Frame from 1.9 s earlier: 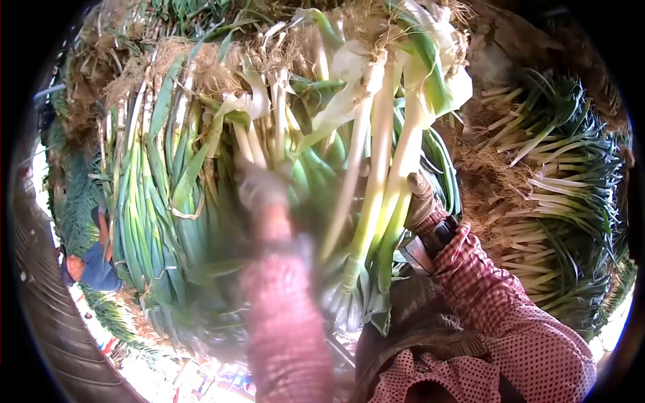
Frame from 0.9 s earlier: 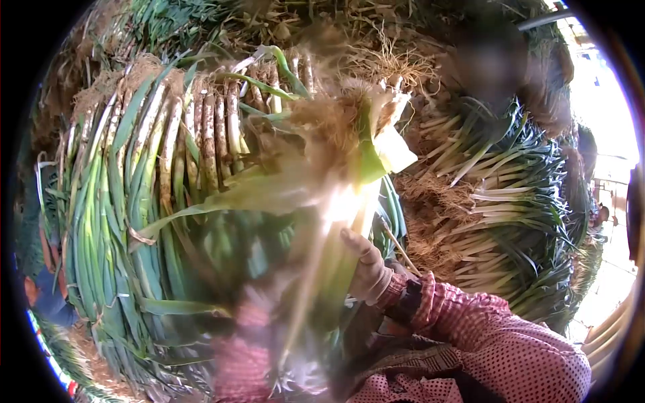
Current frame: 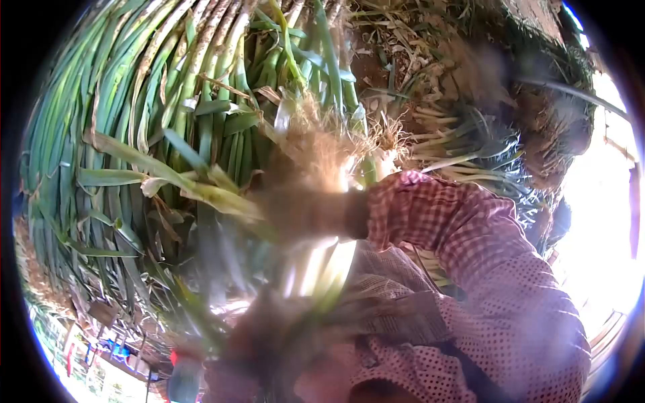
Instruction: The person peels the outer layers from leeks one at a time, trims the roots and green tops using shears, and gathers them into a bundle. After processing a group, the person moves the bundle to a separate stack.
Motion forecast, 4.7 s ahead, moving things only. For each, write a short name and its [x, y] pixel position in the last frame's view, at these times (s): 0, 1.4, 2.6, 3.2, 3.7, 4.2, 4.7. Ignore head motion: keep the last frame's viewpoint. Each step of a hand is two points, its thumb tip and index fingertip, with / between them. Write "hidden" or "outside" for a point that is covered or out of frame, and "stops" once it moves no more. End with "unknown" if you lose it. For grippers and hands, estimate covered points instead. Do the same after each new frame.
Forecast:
bunch of leeks: [314, 272] [316, 259] [320, 264] [324, 260] [326, 255] [330, 265] [326, 262]
left hand: [308, 302]/[294, 305] [304, 272]/[301, 266] [313, 272]/[303, 266] [322, 259]/[311, 255] [321, 258]/[311, 254] [320, 267]/[311, 262] [314, 284]/[305, 278]
right hand: [275, 230]/[263, 191] [338, 135]/[341, 122] [380, 162]/[373, 142] [403, 43]/[408, 40] [374, 183]/[372, 178] [393, 137]/[394, 118] [351, 138]/[355, 133]

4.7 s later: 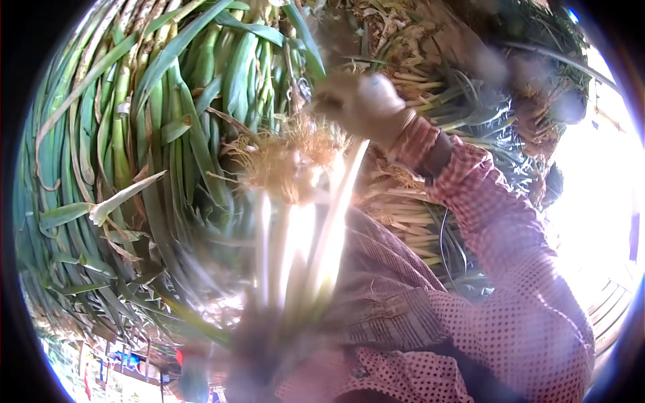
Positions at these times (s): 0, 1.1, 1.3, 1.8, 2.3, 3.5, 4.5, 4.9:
bunch of leeks: [296, 267] [291, 270] [297, 265] [304, 266] [291, 265] [305, 220] [524, 192] [457, 205]
left hand: [284, 294]/[275, 286] [268, 296]/[267, 293] [268, 294]/[268, 292] [269, 294]/[269, 292] [269, 291]/[269, 291] [319, 164]/[278, 145] [442, 193]/[431, 185] [443, 246]/[435, 243]
right hand: [304, 121]/[310, 113] [287, 204]/[302, 197] [295, 175]/[305, 176] [313, 161]/[325, 154] [359, 108]/[372, 91] [348, 295]/[334, 282] [470, 275]/[485, 233] [439, 222]/[437, 224]

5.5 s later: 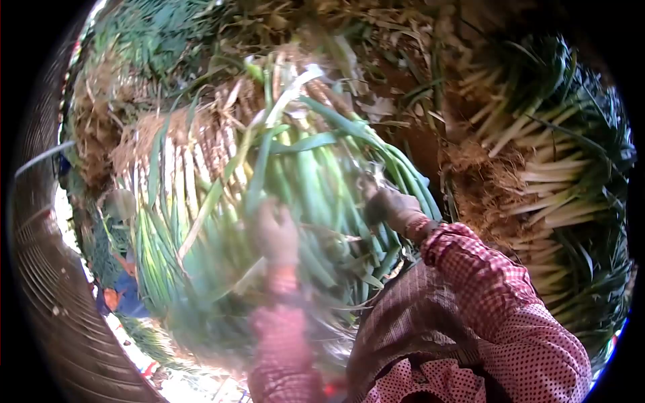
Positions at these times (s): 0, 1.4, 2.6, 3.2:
thin trimming tool with brown handle: [371, 196] hidden [306, 257] [304, 243]
bunch of leeks: hidden hidden [262, 199] [259, 213]
left hand: [289, 207]/[274, 199] [152, 237]/[145, 235] [258, 218]/[261, 221] [260, 223]/[250, 221]
right hand: [377, 214]/[381, 199] [332, 291]/[340, 293] [305, 298]/[287, 251] [303, 278]/[284, 222]

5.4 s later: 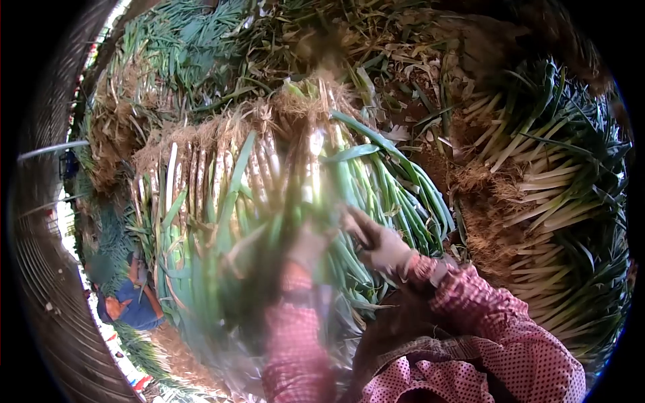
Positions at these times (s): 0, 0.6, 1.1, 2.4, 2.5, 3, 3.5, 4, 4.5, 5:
thin trimming tool with brown handle: [353, 226] [333, 169] [335, 197] [358, 266] [355, 255] [345, 244] [338, 223] [366, 266] [374, 268] [354, 239]
bunch of leeks: [310, 207] [303, 208] [309, 203] [320, 216] [320, 216] [317, 211] [312, 213] [325, 229] [327, 225] [321, 222]
left hand: [336, 230]/[315, 201] [322, 237]/[321, 214] [285, 222]/[270, 214] [295, 211]/[301, 216] [296, 212]/[302, 216] [296, 220]/[297, 223] [298, 229]/[302, 227] [318, 237]/[325, 235] [326, 231]/[330, 231] [324, 233]/[329, 233]
right hand: [366, 254]/[353, 204] [340, 191]/[335, 152] [348, 228]/[333, 181] [376, 290]/[352, 240] [370, 283]/[349, 233] [360, 271]/[339, 221] [350, 247]/[332, 205] [384, 293]/[362, 244] [391, 293]/[371, 245] [368, 261]/[352, 215]

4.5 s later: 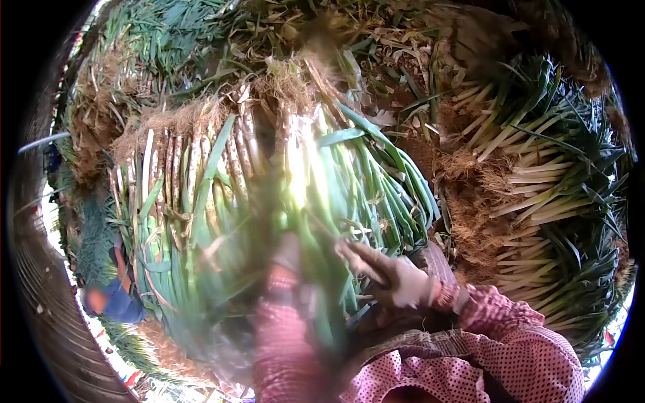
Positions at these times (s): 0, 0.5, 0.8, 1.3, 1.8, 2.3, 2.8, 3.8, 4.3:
thin trimming tool with brown handle: [358, 262] [337, 230] [354, 258] [319, 213] [346, 209] [331, 200] [331, 215] [333, 245] [330, 247]
left hand: [307, 220]/[311, 220] [305, 222]/[310, 222] [309, 228]/[309, 227] [296, 235]/[304, 235] [311, 235]/[297, 230] [320, 241]/[297, 236] [321, 245]/[307, 233] [281, 224]/[267, 210] [283, 238]/[276, 215]
right hand: [377, 288]/[355, 237] [352, 253]/[334, 205] [371, 279]/[349, 233] [334, 237]/[315, 192] [351, 232]/[346, 182] [334, 224]/[329, 177] [340, 242]/[327, 193] [344, 271]/[330, 220] [342, 265]/[326, 215]

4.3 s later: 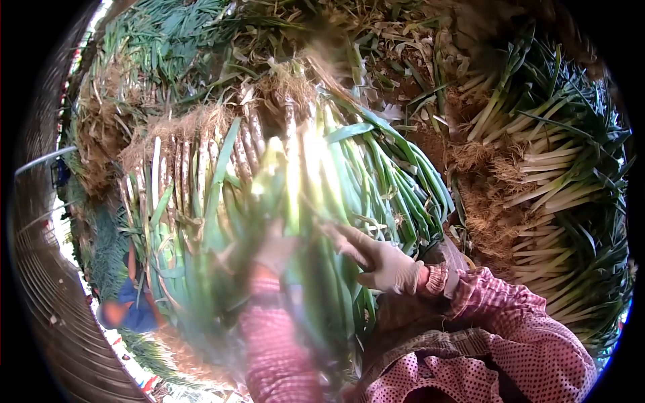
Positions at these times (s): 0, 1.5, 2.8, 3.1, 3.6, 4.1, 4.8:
thin trimming tool with brown handle: [345, 245] [347, 266] [296, 149] [338, 233] [336, 177] [334, 171] [348, 225]
bunch of leeks: [312, 212] [314, 223] [298, 209] [295, 210] [315, 208] [306, 214] [283, 219]
left hand: [297, 238]/[288, 215] [266, 222]/[268, 224] [267, 199]/[258, 201] [267, 223]/[259, 218] [320, 218]/[298, 218] [301, 224]/[298, 220] [285, 234]/[285, 230]
right hand: [357, 262]/[339, 212] [368, 290]/[340, 241] [295, 171]/[291, 138] [355, 251]/[322, 201] [352, 201]/[342, 158] [337, 199]/[326, 156] [373, 252]/[341, 201]

